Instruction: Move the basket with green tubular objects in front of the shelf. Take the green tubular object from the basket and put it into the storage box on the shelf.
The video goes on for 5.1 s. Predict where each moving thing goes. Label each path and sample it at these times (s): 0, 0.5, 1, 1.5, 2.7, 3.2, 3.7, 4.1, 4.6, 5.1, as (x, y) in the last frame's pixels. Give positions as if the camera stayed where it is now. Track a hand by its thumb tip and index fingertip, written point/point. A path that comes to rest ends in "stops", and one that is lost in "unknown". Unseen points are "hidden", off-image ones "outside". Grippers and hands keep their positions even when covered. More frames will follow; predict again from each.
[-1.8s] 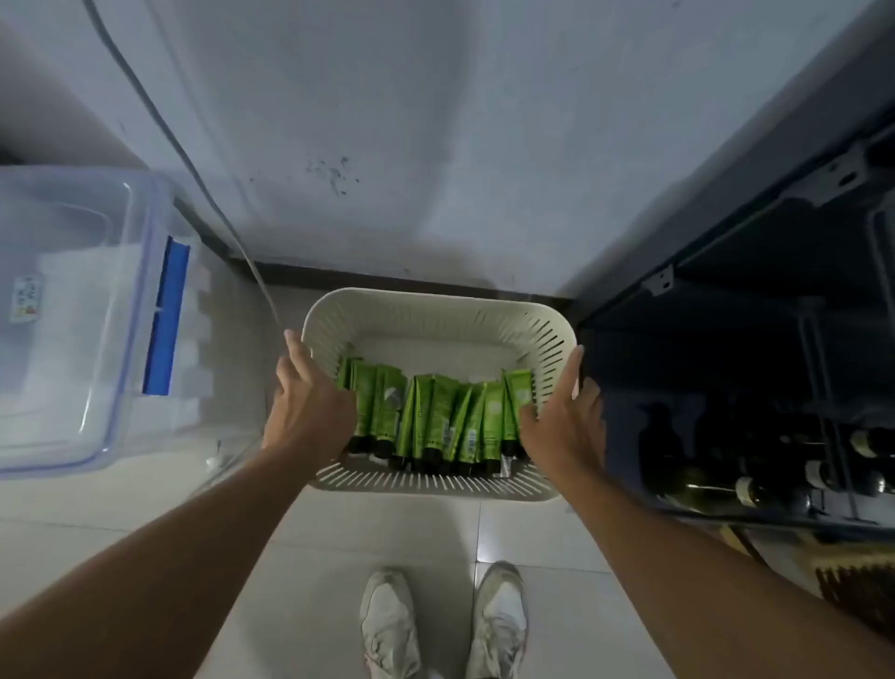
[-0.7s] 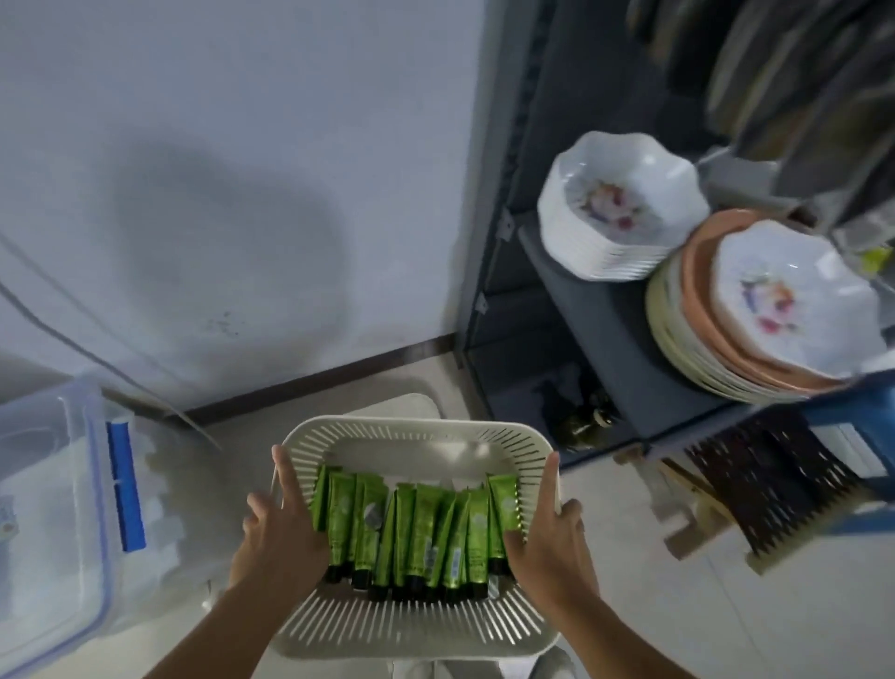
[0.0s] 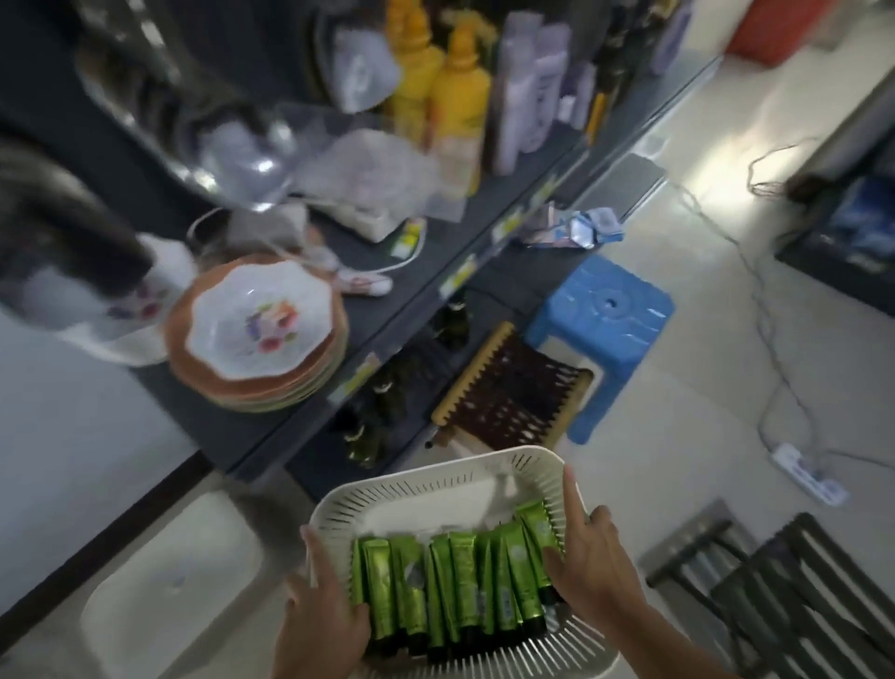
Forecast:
white slotted plastic basket: (454, 577) (654, 419) (677, 298) (661, 245) (654, 253) stops
green tube with black cap: hidden hidden hidden hidden hidden (655, 198) outside outside outside outside
green tube with black cap: hidden hidden hidden hidden hidden (686, 180) outside outside outside outside
left hand: (363, 606)/(308, 528) (561, 403)/(522, 340) (607, 320)/(560, 282) (619, 282)/(574, 265) (613, 286)/(604, 291) (641, 201)/(627, 185) outside outside outside outside
right hand: (540, 530)/(570, 463) (731, 395)/(782, 342) (725, 262)/(729, 206) (675, 210)/(660, 165) (622, 275)/(612, 276) (682, 164)/(671, 167) outside outside outside outside

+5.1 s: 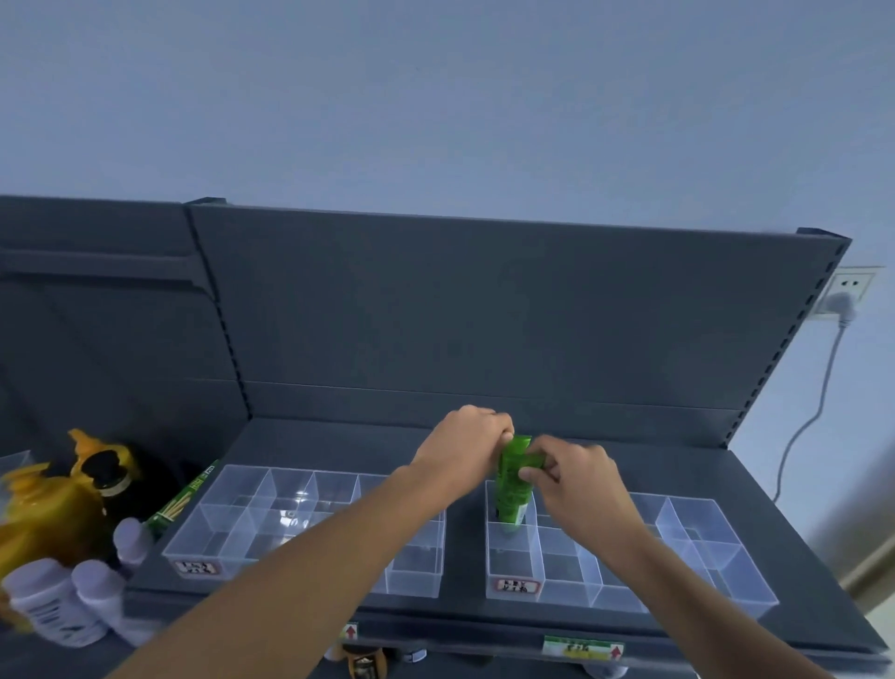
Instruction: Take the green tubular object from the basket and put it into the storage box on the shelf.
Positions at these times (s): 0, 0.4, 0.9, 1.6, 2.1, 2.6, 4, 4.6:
green tube with black cap: (506, 465) (509, 463) hidden hidden hidden hidden (531, 456) (531, 456)
green tube with black cap: hidden hidden hidden hidden hidden hidden (446, 511) (505, 494)
green tube with black cap: hidden hidden hidden hidden hidden hidden (472, 542) (512, 528)
left hand: (499, 435)/(498, 445) (504, 445)/(516, 449) (430, 437)/(439, 420) outside outside outside (460, 459)/(457, 467) (515, 455)/(514, 457)
right hand: (524, 467)/(529, 463) (519, 469)/(524, 461) (482, 449)/(491, 437) outside outside outside (509, 505)/(501, 516) (549, 485)/(545, 494)

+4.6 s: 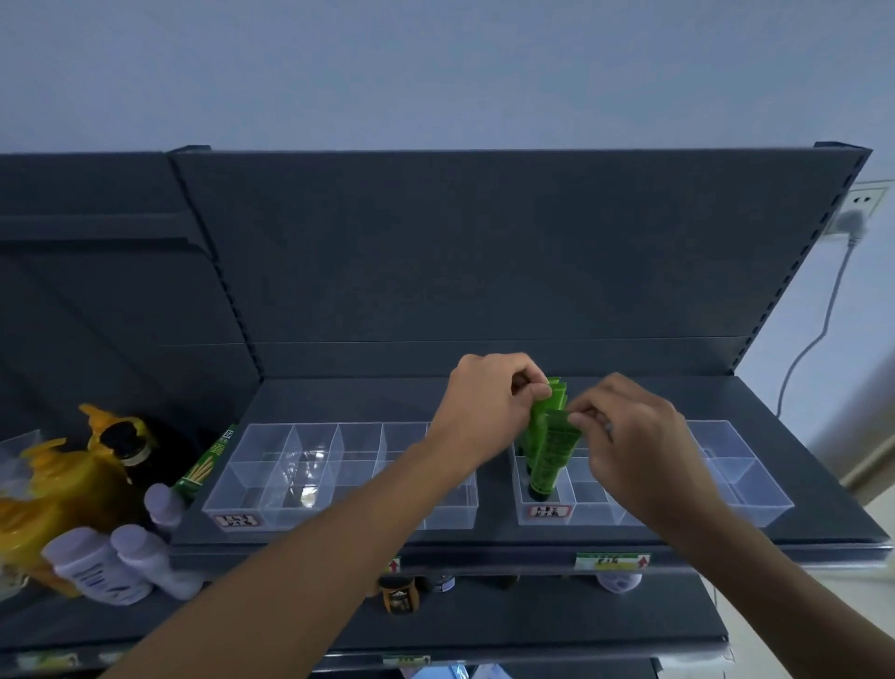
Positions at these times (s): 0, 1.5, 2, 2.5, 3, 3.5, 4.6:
green tube with black cap: hidden hidden hidden hidden outside (83, 669) (617, 395)
green tube with black cap: hidden hidden hidden hidden outside outside (641, 421)
left hand: (546, 387)/(544, 390) (180, 530)/(196, 508) outside outside outside (102, 604)/(117, 598) (628, 338)/(628, 345)
right hand: (582, 413)/(580, 421) (247, 517)/(256, 494) outside outside outside (163, 658)/(166, 654) (647, 382)/(655, 379)

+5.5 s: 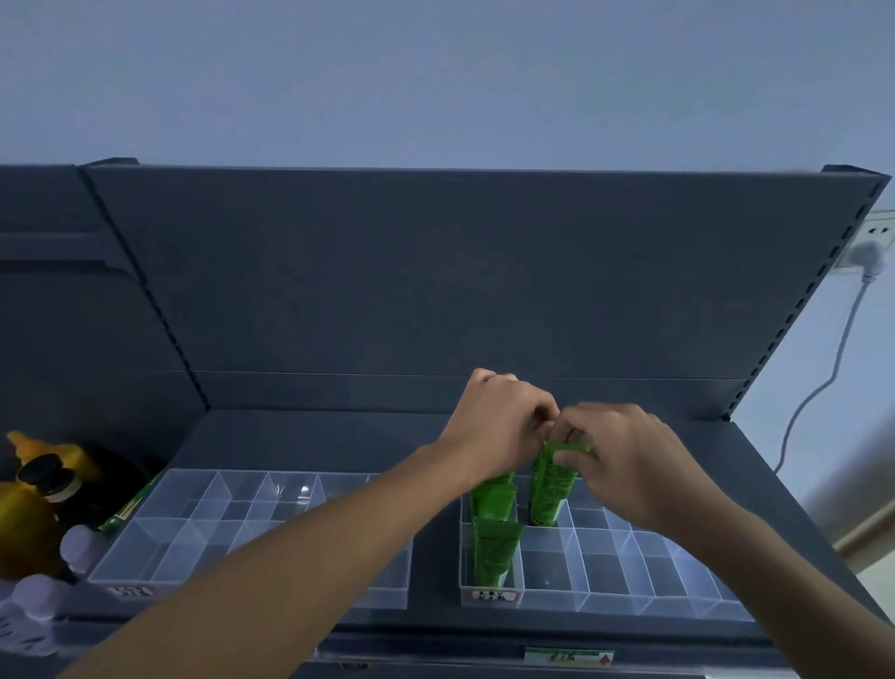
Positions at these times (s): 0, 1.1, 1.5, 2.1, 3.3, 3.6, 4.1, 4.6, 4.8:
green tube with black cap: (541, 469) hidden hidden hidden hidden (553, 445) stops
green tube with black cap: hidden hidden hidden hidden outside outside (386, 604) (563, 537) (560, 530)
green tube with black cap: hidden hidden hidden hidden outside outside (439, 670) (588, 572) (582, 552)
left hand: (546, 417)/(554, 429) (353, 431)/(367, 423) outside/(11, 642) outside outside (37, 617)/(48, 617) (401, 525)/(405, 528) (585, 470)/(584, 471) (578, 468)/(581, 469)
right hand: (558, 454)/(556, 444) (395, 437)/(400, 440) outside outside outside (156, 675)/(124, 676) (471, 588)/(483, 617) (627, 505)/(630, 525) (613, 494)/(617, 510)

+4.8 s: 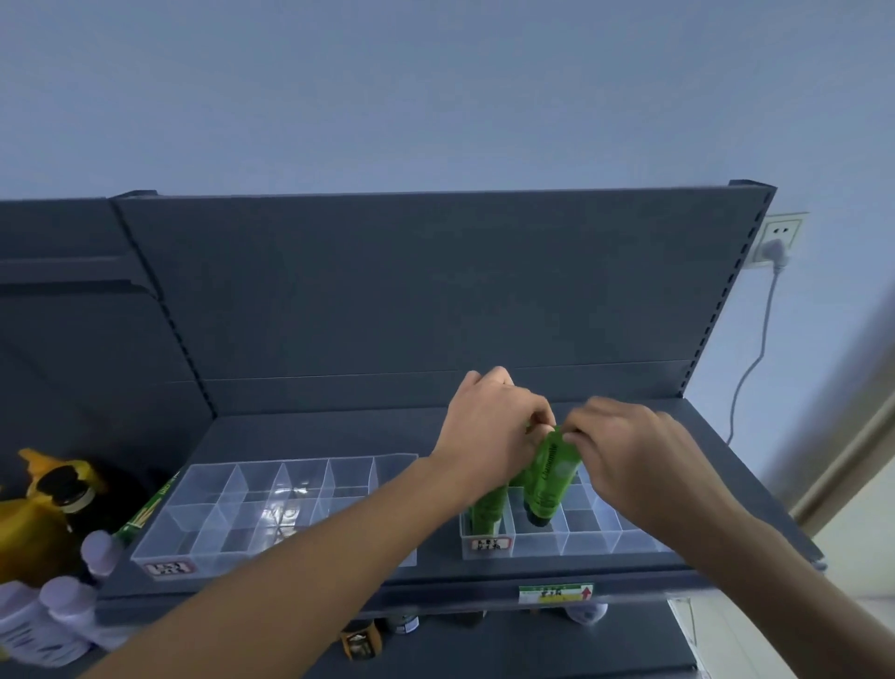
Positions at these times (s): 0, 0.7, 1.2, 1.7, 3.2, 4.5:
green tube with black cap: (554, 480) (540, 501) hidden hidden hidden hidden
green tube with black cap: hidden hidden hidden hidden outside (589, 524)
green tube with black cap: hidden hidden hidden hidden outside (621, 579)
left hand: (548, 420)/(551, 422) (544, 434)/(549, 426) (366, 454)/(379, 448) outside outside (596, 453)/(596, 460)
right hand: (574, 433)/(578, 445) (540, 466)/(542, 464) (389, 462)/(408, 460) outside outside (628, 531)/(638, 529)

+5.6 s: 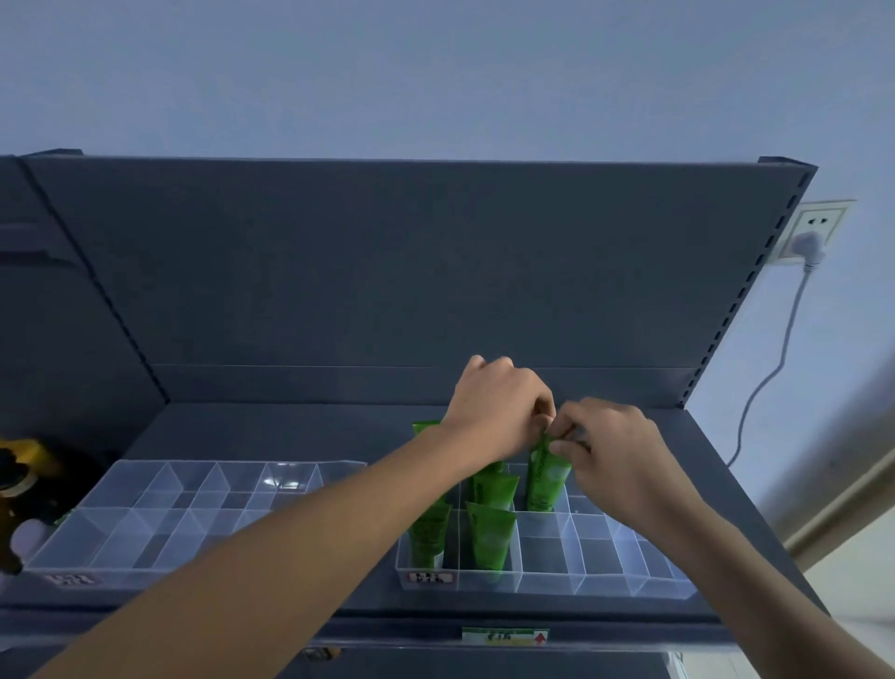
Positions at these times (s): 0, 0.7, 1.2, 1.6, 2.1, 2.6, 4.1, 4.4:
green tube with black cap: (538, 465) (540, 441) (540, 441) hidden hidden hidden hidden hidden
green tube with black cap: hidden hidden hidden outside outside outside outside (599, 587)
green tube with black cap: outside outside outside outside outside outside outside (613, 562)
left hand: (541, 403)/(547, 418) (482, 394)/(493, 393) outside outside outside outside (568, 486)/(561, 493) (603, 454)/(604, 466)
right hand: (559, 446)/(557, 447) (519, 439)/(524, 426) (13, 515)/(30, 505) outside outside outside (555, 616)/(571, 599) (627, 522)/(646, 518)

